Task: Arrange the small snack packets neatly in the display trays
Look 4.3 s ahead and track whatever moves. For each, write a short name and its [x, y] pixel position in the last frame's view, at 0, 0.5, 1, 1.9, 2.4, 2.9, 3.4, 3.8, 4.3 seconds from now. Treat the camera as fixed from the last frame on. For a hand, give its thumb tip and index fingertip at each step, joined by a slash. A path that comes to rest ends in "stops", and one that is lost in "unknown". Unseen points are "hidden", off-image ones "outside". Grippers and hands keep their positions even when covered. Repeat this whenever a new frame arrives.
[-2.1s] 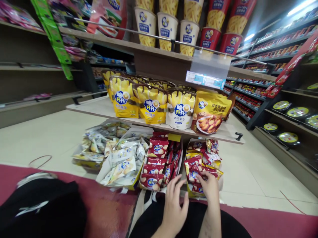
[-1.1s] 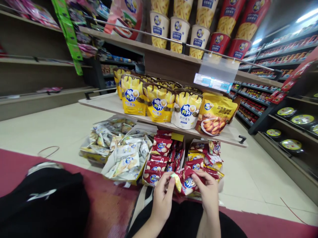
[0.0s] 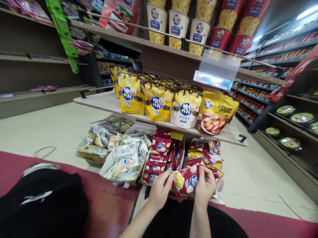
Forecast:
small red snack packet: [188, 180] [172, 161] [160, 157] [158, 150] stops
small red snack packet: [195, 162] [195, 162] [195, 162] [195, 162] [195, 162] [195, 162] [194, 167] [204, 163] [188, 170]
left hand: [173, 175]/[174, 181] [160, 166]/[160, 170] [156, 160]/[153, 158] [150, 154]/[151, 152] [150, 156]/[150, 159] [148, 156]/[147, 156] [171, 172]/[172, 171] [172, 173]/[174, 172] [186, 184]/[185, 183]
right hand: [200, 167]/[199, 169] [184, 168]/[184, 161] [186, 170]/[189, 163] [200, 166]/[202, 163] [199, 166]/[201, 163] [206, 167]/[207, 164] [200, 165]/[204, 156] [212, 168]/[215, 165] [202, 168]/[206, 170]

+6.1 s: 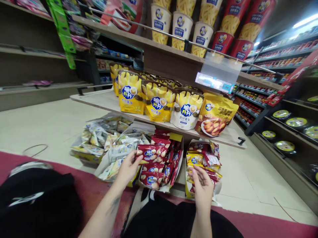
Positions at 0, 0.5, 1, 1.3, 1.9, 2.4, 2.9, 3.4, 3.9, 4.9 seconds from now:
small red snack packet: [151, 154] [154, 161] stops
small red snack packet: [211, 177] [211, 177] [211, 177] [211, 177] [206, 178] [207, 176] [191, 177] [154, 157] [153, 164] [155, 169]
left hand: [145, 155]/[143, 153] [146, 161]/[146, 162] [145, 162]/[147, 162] [145, 160]/[144, 159] [143, 158]/[142, 156] [178, 180]/[179, 176] [173, 180]/[174, 178] [147, 160]/[146, 158] [147, 167]/[145, 168] [149, 164]/[147, 163]
right hand: [193, 172]/[193, 167] [192, 171]/[191, 167] [192, 172]/[191, 168] [204, 171]/[206, 168] [214, 179]/[212, 178] [222, 176]/[221, 175] [205, 176]/[203, 172] [190, 173]/[193, 166] [196, 171]/[198, 166] [196, 170]/[197, 165]

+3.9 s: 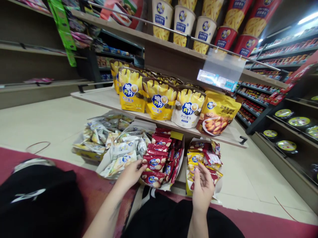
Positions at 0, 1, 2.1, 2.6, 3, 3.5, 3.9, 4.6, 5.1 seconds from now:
small red snack packet: [155, 163] [156, 167] [154, 168] [153, 168] [152, 168] [149, 168] [150, 167] [154, 167] [153, 170]
left hand: [148, 165]/[146, 166] [150, 162]/[148, 161] [147, 159]/[145, 153] [149, 158]/[149, 164] [148, 158]/[147, 163] [144, 152]/[149, 150] [148, 158]/[148, 155] [145, 156]/[149, 154] [146, 162]/[147, 162]

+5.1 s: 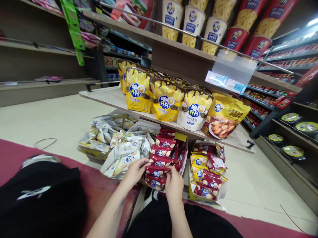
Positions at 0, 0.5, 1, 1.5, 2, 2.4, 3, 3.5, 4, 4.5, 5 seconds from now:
small red snack packet: [206, 192] [206, 192] [206, 192] [206, 192] [206, 192] [206, 192] [206, 192] [206, 192] [206, 192] [207, 190] [171, 167]
left hand: [150, 163]/[151, 163] [150, 163]/[149, 164] [148, 164]/[147, 165] [151, 171]/[156, 171] [150, 161]/[147, 161] [152, 161]/[150, 159] [151, 160]/[150, 162] [152, 160]/[150, 158] [150, 159]/[149, 159] [150, 159]/[150, 158] [162, 170]/[162, 164]
right hand: [170, 174]/[166, 168] [168, 174]/[166, 166] [169, 175]/[163, 171] [166, 175]/[159, 170] [169, 169]/[167, 164] [162, 172]/[160, 168] [168, 166]/[168, 162] [167, 159]/[167, 161] [191, 162]/[189, 157] [211, 189]/[209, 186] [180, 173]/[184, 161]

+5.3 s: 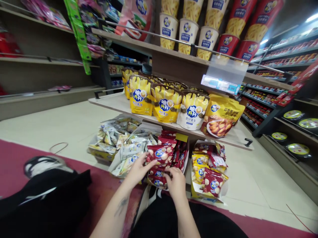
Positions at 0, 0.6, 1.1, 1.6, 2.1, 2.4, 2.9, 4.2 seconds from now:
small red snack packet: [160, 155] [157, 165] [163, 167] [161, 168] [163, 169] [162, 169] [162, 169] [162, 167]
left hand: [156, 161]/[154, 155] [153, 171]/[151, 164] [157, 169]/[156, 168] [155, 166]/[152, 169] [157, 164]/[156, 165] [156, 166]/[155, 163] [155, 162]/[155, 161] [156, 164]/[155, 166]
right hand: [168, 173]/[164, 171] [175, 166]/[172, 163] [173, 170]/[171, 166] [170, 170]/[169, 168] [171, 170]/[170, 169] [170, 170]/[170, 169] [172, 164]/[170, 164] [173, 160]/[172, 162]

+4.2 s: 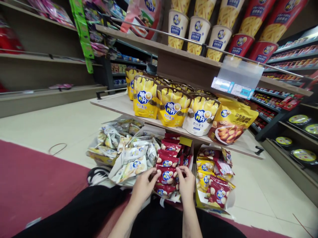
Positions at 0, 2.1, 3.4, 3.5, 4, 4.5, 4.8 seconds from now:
small red snack packet: [219, 192] [217, 190] [225, 183] stops
left hand: [160, 172]/[159, 173] [177, 213]/[185, 208] [79, 191]/[83, 181] [80, 191]/[85, 181] [86, 189]/[91, 180] stops
right hand: [179, 168]/[177, 170] [227, 189]/[227, 189] [235, 186]/[236, 182] stops

